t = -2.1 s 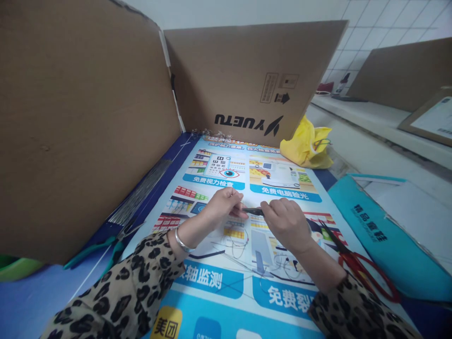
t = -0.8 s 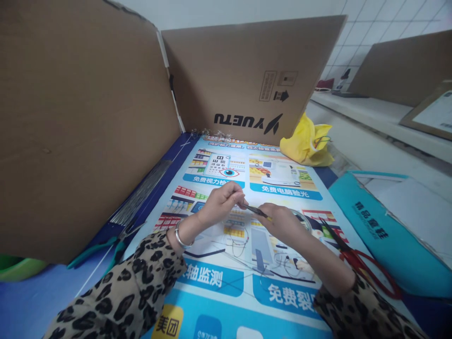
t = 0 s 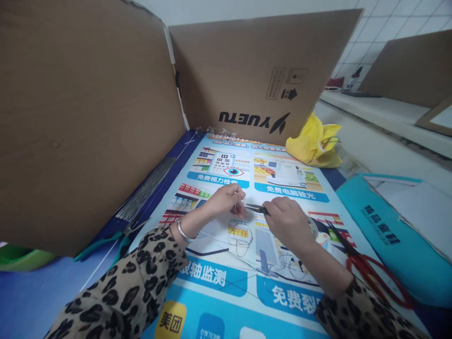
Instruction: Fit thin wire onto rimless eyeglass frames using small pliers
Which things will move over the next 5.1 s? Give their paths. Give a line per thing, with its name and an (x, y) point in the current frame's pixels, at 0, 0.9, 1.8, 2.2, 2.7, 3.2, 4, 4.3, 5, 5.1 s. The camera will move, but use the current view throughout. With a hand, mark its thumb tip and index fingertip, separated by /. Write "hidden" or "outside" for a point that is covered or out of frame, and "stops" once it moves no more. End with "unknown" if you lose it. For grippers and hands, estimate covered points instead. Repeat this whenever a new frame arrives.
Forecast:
small pliers with yellow handles: (264, 210) (257, 216) (257, 216) (257, 215) (259, 218) (259, 221) (265, 217) (265, 222) stops
thin bent wire frame: (244, 204) (244, 214) (244, 214) (243, 212) (245, 213) (242, 216) (244, 209) (241, 216) stops
left hand: (246, 194)/(242, 199) (251, 203)/(246, 208) (252, 204)/(246, 209) (249, 198)/(245, 203) (250, 202)/(247, 204) (245, 206)/(242, 205) (243, 202)/(241, 207) (240, 218)/(237, 220) (237, 212)/(235, 216) (238, 213)/(236, 216)
right hand: (267, 210)/(264, 210) (266, 214)/(258, 209) (265, 213)/(260, 209) (265, 212)/(263, 212) (264, 221)/(264, 224) (258, 223)/(262, 225) (266, 219)/(271, 223) (269, 225)/(272, 227) stops

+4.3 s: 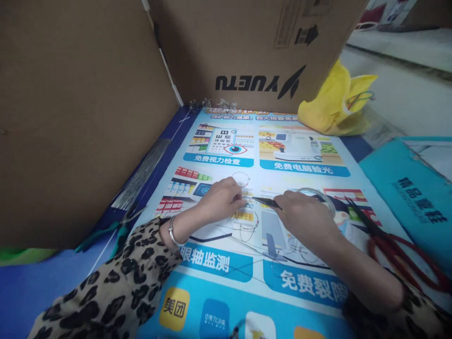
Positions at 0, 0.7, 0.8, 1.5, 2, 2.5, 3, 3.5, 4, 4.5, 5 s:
small pliers with yellow handles: (272, 203) (271, 203) (272, 203) (276, 198) (276, 197) (274, 199) (278, 194) (270, 200) stops
left hand: (244, 201)/(240, 202) (240, 195)/(238, 199) (240, 196)/(238, 198) (245, 197)/(247, 199) (247, 193)/(248, 199) (247, 194)/(243, 199) (246, 190)/(242, 197) (249, 195)/(246, 201) stops
right hand: (277, 206)/(281, 208) (277, 206)/(278, 207) (275, 204)/(278, 206) (274, 200)/(277, 203) (273, 200)/(275, 203) (271, 202)/(275, 206) (276, 197)/(275, 197) (274, 203)/(271, 198) (272, 203)/(269, 200) (276, 201)/(273, 197) (279, 200)/(273, 193)

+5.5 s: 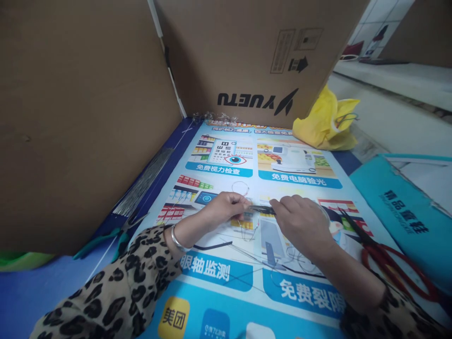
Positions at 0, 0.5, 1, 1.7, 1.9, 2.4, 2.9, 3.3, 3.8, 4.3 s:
small pliers with yellow handles: (269, 210) (269, 209) (269, 208) (269, 209) (270, 209) (277, 202) (276, 207) (278, 203) (272, 206) (275, 207)
left hand: (252, 206)/(250, 211) (252, 206)/(249, 208) (251, 205)/(250, 206) (253, 207)/(251, 208) (253, 208)/(250, 209) (246, 197)/(244, 201) (249, 203)/(247, 204) (250, 204)/(247, 205) (245, 198)/(245, 200) (247, 196)/(248, 194)
right hand: (279, 209)/(273, 204) (280, 209)/(273, 201) (277, 207)/(271, 199) (278, 208)/(272, 201) (279, 208)/(273, 202) (273, 206)/(272, 202) (265, 210)/(269, 210) (272, 205)/(271, 205) (272, 209)/(272, 209) (271, 209)/(269, 210)

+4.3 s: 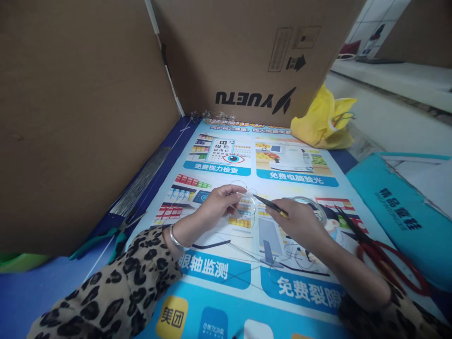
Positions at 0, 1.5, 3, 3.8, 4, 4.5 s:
small pliers with yellow handles: (273, 205) (261, 211) (260, 212) stops
thin bent wire frame: (246, 199) (243, 203) (244, 206) stops
left hand: (245, 195)/(246, 193) (241, 200)/(238, 205) (244, 208)/(246, 216) (241, 204)/(239, 209) stops
right hand: (269, 208)/(267, 209) (260, 213)/(259, 218) (258, 215)/(257, 216) (259, 218)/(260, 221) stops

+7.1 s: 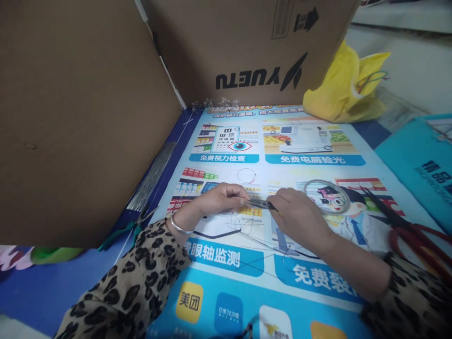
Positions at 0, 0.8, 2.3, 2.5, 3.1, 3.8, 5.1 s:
small pliers with yellow handles: (267, 204) (269, 202) (269, 202) (270, 201) (275, 196) (275, 198) (281, 189)
thin bent wire frame: (249, 201) (249, 197) (250, 196) (250, 196) (250, 189) (245, 189) (252, 193)
left hand: (249, 202)/(248, 203) (249, 197)/(249, 198) (249, 199)/(247, 199) (249, 197)/(247, 199) (249, 191)/(245, 189) (239, 177)/(237, 184) (250, 190)/(246, 198)
right hand: (273, 206)/(271, 206) (279, 202)/(275, 202) (279, 202)/(277, 205) (278, 202)/(276, 204) (275, 199)/(277, 201) (273, 200)/(277, 201) (272, 192)/(275, 198)

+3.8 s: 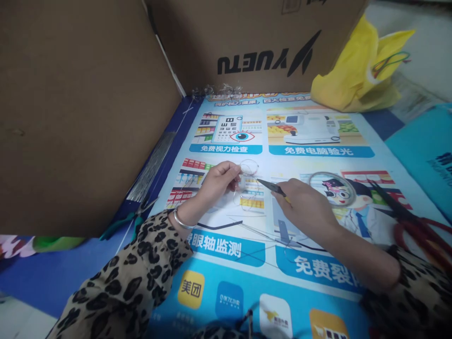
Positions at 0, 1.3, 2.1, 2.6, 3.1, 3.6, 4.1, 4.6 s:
small pliers with yellow handles: (278, 190) (285, 181) (291, 177) (290, 177) (287, 179) (281, 182) stops
thin bent wire frame: (248, 181) (254, 185) (256, 187) stops
left hand: (242, 168)/(239, 176) (253, 182)/(248, 190) (254, 188)/(253, 189) (252, 185)/(249, 190) (254, 184)/(250, 191) (254, 183)/(249, 191) (255, 192)/(249, 194) (254, 199)/(265, 190)
right hand: (276, 193)/(280, 194) (276, 184)/(279, 191) (280, 182)/(280, 188) (280, 183)/(281, 187) (278, 184)/(278, 190) (274, 187)/(276, 193) stops

